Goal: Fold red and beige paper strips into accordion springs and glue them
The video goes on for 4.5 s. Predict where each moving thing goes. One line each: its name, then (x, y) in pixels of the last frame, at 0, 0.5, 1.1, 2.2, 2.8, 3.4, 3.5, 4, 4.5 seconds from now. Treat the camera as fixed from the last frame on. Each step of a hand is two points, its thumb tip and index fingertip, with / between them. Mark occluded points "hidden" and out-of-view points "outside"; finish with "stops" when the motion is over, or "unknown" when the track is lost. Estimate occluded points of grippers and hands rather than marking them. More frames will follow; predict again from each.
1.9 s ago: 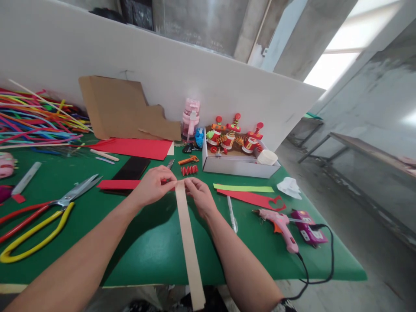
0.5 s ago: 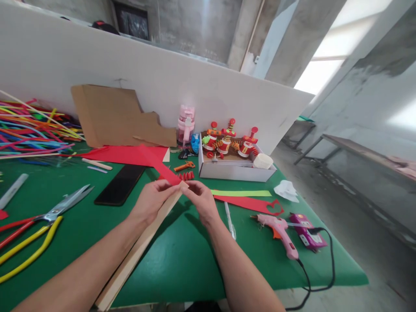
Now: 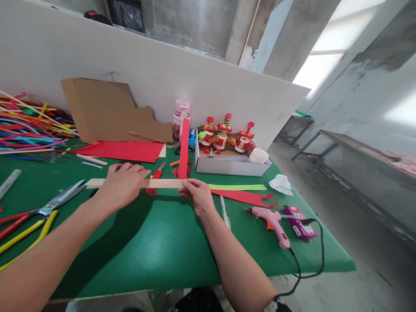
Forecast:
joined red and beige paper strips: (181, 183) (171, 189) (171, 188) (176, 187) (172, 189) (170, 189) (170, 190) (171, 190) (169, 195)
left hand: (148, 178)/(155, 180) (173, 182)/(171, 185) (172, 184)/(169, 187) (167, 180)/(172, 179) (172, 188)/(165, 195) (168, 187)/(163, 195) (168, 187)/(163, 195) (167, 188)/(165, 195) (162, 189)/(166, 197)
right hand: (181, 179)/(183, 181) (169, 185)/(172, 188) (169, 184)/(171, 189) (176, 183)/(175, 184) (173, 186)/(169, 185) (172, 186)/(170, 189) (173, 186)/(170, 189) (172, 189)/(166, 190) (170, 193)/(164, 195)

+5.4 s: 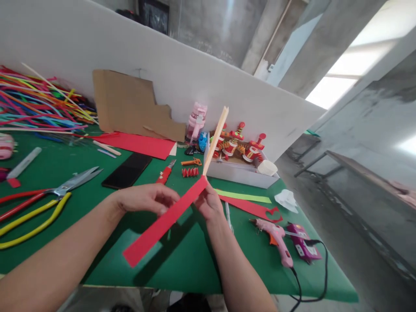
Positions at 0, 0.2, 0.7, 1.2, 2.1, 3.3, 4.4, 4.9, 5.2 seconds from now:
joined red and beige paper strips: (203, 180) (196, 182) (189, 184) (190, 183) (190, 183) (185, 183) (188, 185) (187, 188) (188, 193)
left hand: (177, 209)/(181, 208) (178, 184)/(182, 177) (193, 189)/(187, 195) (192, 188)/(187, 191) (188, 184)/(189, 184) (187, 183)/(183, 181) (188, 186)/(183, 186) (190, 190)/(183, 191) (189, 194)/(183, 193)
right hand: (200, 177)/(200, 179) (196, 179)/(198, 182) (190, 182)/(191, 187) (191, 180)/(190, 184) (195, 183)/(192, 185) (186, 183)/(187, 184) (186, 183)/(186, 185) (186, 183)/(186, 184) (200, 177)/(200, 179)

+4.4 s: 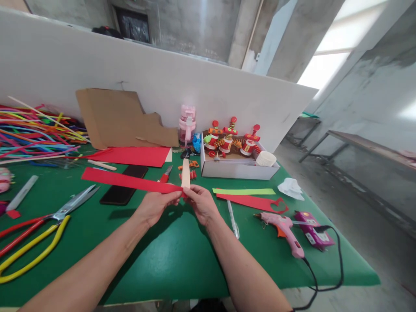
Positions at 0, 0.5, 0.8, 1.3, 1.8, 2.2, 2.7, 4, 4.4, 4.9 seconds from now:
joined red and beige paper strips: (185, 190) (184, 193) (186, 198) (181, 204) (164, 206) (171, 194) (177, 195) (194, 185) (180, 191) (179, 193)
left hand: (185, 191)/(180, 191) (186, 194)/(181, 196) (186, 198)/(181, 198) (181, 203)/(176, 204) (164, 203)/(159, 206) (173, 194)/(168, 194) (178, 195)/(175, 196) (158, 177)/(158, 171) (184, 189)/(180, 190) (185, 191)/(179, 191)
right hand: (182, 187)/(183, 189) (182, 187)/(183, 189) (196, 180)/(196, 181) (200, 179)/(200, 184) (237, 166)/(238, 168) (194, 176)/(188, 181) (177, 191)/(178, 193) (192, 182)/(194, 183) (179, 190)/(181, 191) (181, 190)/(183, 187)

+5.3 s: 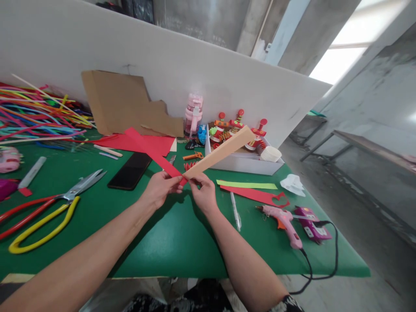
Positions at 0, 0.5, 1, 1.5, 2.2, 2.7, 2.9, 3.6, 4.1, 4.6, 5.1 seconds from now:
joined red and beige paper strips: (184, 179) (188, 180) (186, 181) (187, 181) (189, 183) (183, 177) (185, 176) (187, 183) (191, 176) (189, 180) (190, 180)
right hand: (189, 180)/(184, 179) (190, 176)/(191, 178) (187, 177)/(188, 178) (188, 176)/(189, 179) (190, 174)/(190, 180) (190, 172)/(188, 177) (184, 177)/(186, 180) (188, 177)/(188, 181) (190, 175)/(194, 177) (186, 177)/(187, 179) (186, 176)/(187, 178)

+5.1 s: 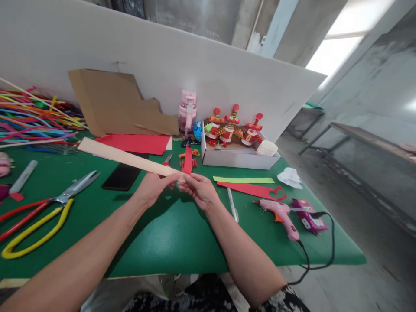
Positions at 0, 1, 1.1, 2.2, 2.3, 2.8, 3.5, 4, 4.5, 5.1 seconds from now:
joined red and beige paper strips: (185, 178) (184, 175) (184, 176) (184, 180) (182, 179) (182, 179) (173, 174) (182, 177) stops
right hand: (181, 173)/(183, 175) (181, 177)/(184, 178) (182, 176)/(185, 177) (191, 169)/(192, 169) (185, 173)/(188, 170) (183, 176)/(185, 174) (183, 179)/(174, 176) (185, 172)/(188, 175) (182, 173)/(183, 175) (186, 172)/(185, 175)

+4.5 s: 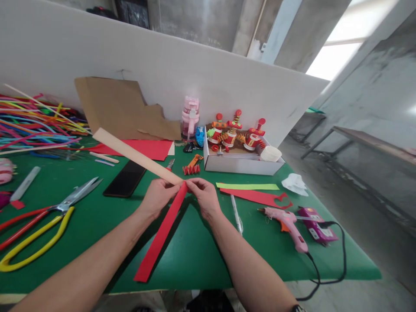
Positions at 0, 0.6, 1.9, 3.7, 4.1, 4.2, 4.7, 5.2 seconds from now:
joined red and beige paper strips: (183, 184) (186, 184) (187, 186) (209, 173) (222, 167) (211, 171) (185, 185) (187, 185)
left hand: (189, 185)/(186, 184) (190, 184)/(187, 186) (190, 190)/(188, 188) (164, 169)/(168, 177) (151, 159)/(155, 159) (168, 173)/(170, 166) (184, 181)/(179, 184) (189, 185)/(183, 185)
right hand: (185, 181)/(186, 183) (189, 179)/(188, 183) (187, 181)/(186, 185) (208, 169)/(211, 173) (218, 164)/(219, 169) (210, 167)/(212, 171) (184, 183)/(187, 185) (185, 182)/(187, 183)

